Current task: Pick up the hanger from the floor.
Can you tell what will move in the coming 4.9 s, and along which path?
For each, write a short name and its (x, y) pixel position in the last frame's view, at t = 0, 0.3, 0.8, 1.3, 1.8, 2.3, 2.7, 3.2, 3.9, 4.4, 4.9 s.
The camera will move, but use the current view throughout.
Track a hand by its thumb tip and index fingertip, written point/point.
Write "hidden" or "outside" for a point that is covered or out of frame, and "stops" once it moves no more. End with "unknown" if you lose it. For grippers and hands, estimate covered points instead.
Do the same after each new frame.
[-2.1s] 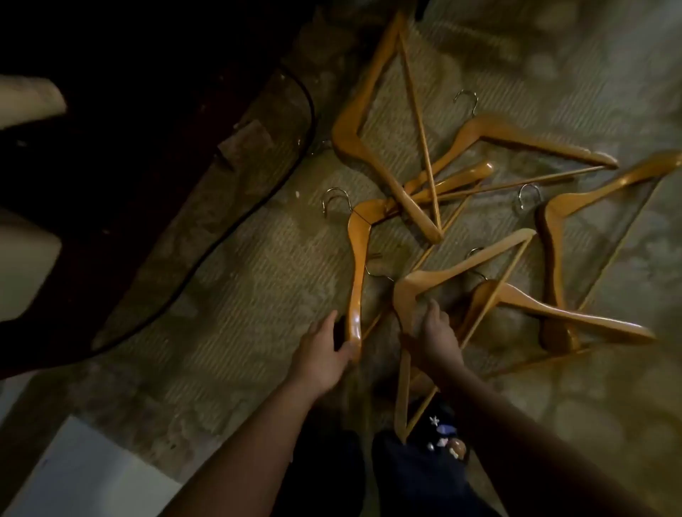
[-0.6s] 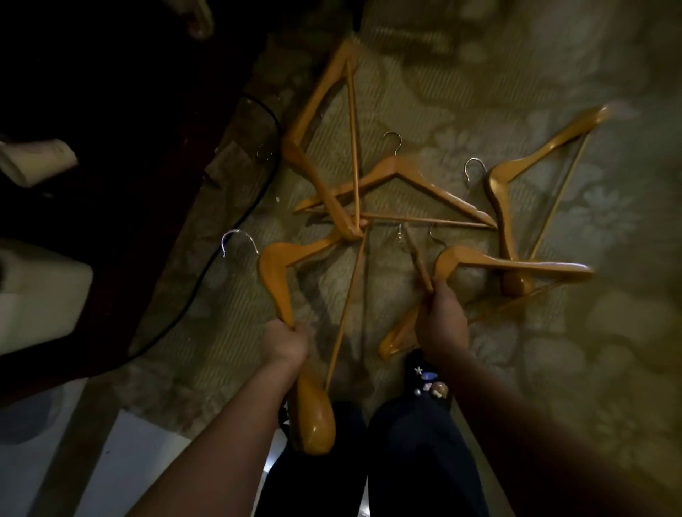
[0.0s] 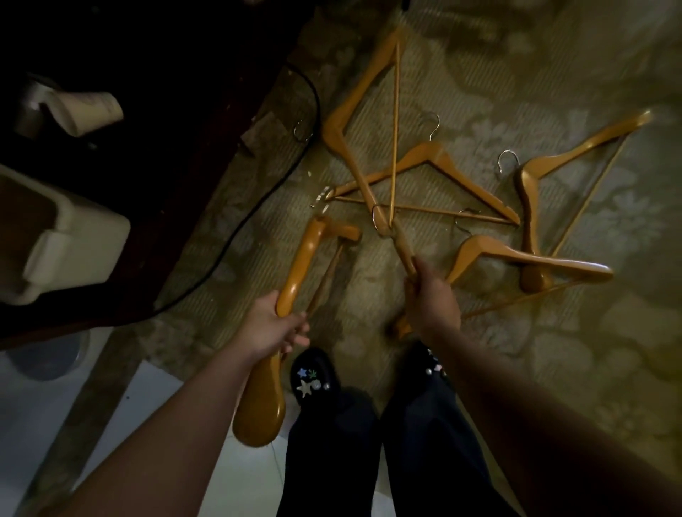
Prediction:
wide glossy wooden hanger: (306, 254) (286, 276) hidden hidden hidden hidden hidden hidden hidden hidden hidden
thin pale wooden hanger: (403, 249) (437, 266) hidden hidden hidden hidden hidden hidden hidden hidden hidden
left hand: (302, 311)/(301, 304) (286, 349)/(274, 362) unknown
right hand: (408, 272)/(412, 250) (452, 300)/(443, 268) unknown

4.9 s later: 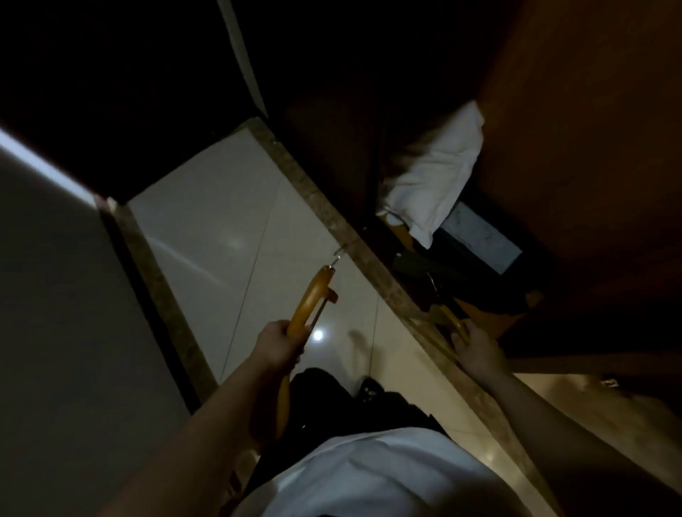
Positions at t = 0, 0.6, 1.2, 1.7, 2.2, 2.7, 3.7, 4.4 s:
wide glossy wooden hanger: (312, 297) (363, 58) outside outside hidden hidden outside (495, 8)
thin pale wooden hanger: (448, 318) (462, 89) outside hidden hidden hidden hidden hidden
left hand: (310, 326)/(306, 339) (389, 97)/(386, 98) outside outside unknown
right hand: (452, 332)/(453, 329) (476, 138)/(480, 139) outside unknown

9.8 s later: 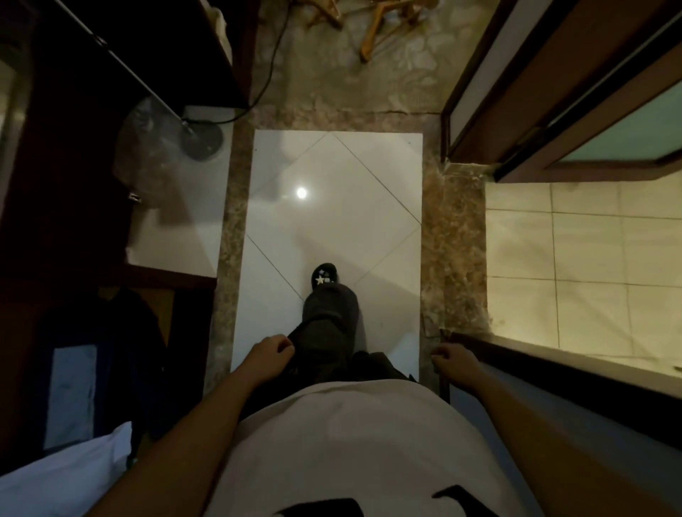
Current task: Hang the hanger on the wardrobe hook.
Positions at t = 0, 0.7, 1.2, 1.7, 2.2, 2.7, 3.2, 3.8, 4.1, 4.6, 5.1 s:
left hand: (290, 345)/(291, 349) (280, 157)/(281, 168) (411, 5)/(410, 21) outside outside outside outside (379, 16)/(374, 22) (386, 25)/(383, 31) (382, 17)/(378, 27) (374, 22)/(369, 32)
right hand: (435, 358)/(432, 366) (404, 116)/(397, 125) (503, 53)/(496, 70) outside outside outside outside (379, 10)/(378, 4) (381, 17)/(380, 22) (385, 10)/(385, 5) (385, 3)/outside

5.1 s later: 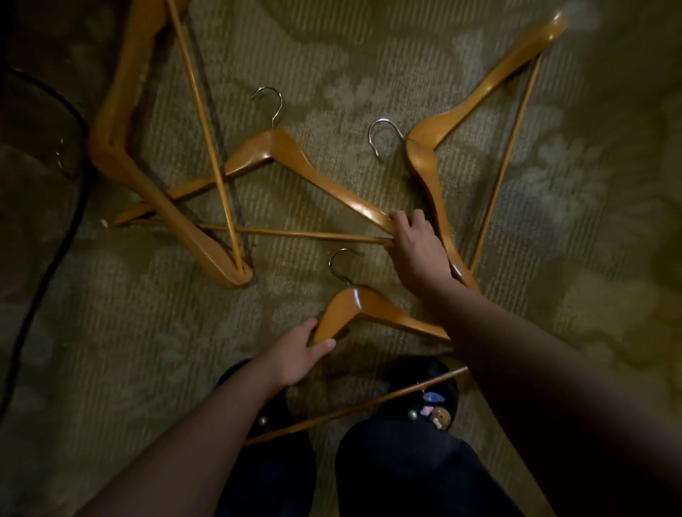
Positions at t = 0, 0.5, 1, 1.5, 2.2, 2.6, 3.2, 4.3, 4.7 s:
broad-shouldered wooden hanger: (357, 304) (353, 288) (337, 297) hidden hidden hidden hidden hidden hidden
curved orange wooden hanger: (426, 144) (424, 146) (440, 178) (628, 293) hidden hidden hidden hidden hidden
left hand: (335, 336)/(324, 322) (327, 317)/(323, 317) (320, 349)/(315, 347) unknown
right hand: (391, 242)/(391, 213) (429, 251)/(449, 204) (483, 278)/(491, 271) unknown

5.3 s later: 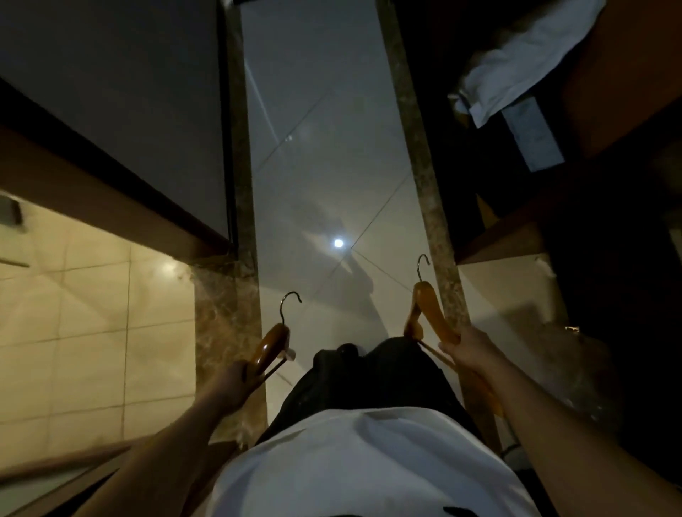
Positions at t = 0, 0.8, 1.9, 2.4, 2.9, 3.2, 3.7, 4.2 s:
broad-shouldered wooden hanger: (272, 345) (302, 126) outside outside outside outside outside outside
curved orange wooden hanger: (429, 306) (437, 130) (476, 32) outside outside outside outside outside
left hand: (262, 373)/(256, 371) (297, 144)/(293, 150) (405, 0)/(404, 1) outside outside outside outside outside
right hand: (437, 338)/(447, 339) (443, 147)/(451, 158) (455, 43)/(451, 38) outside outside outside outside outside

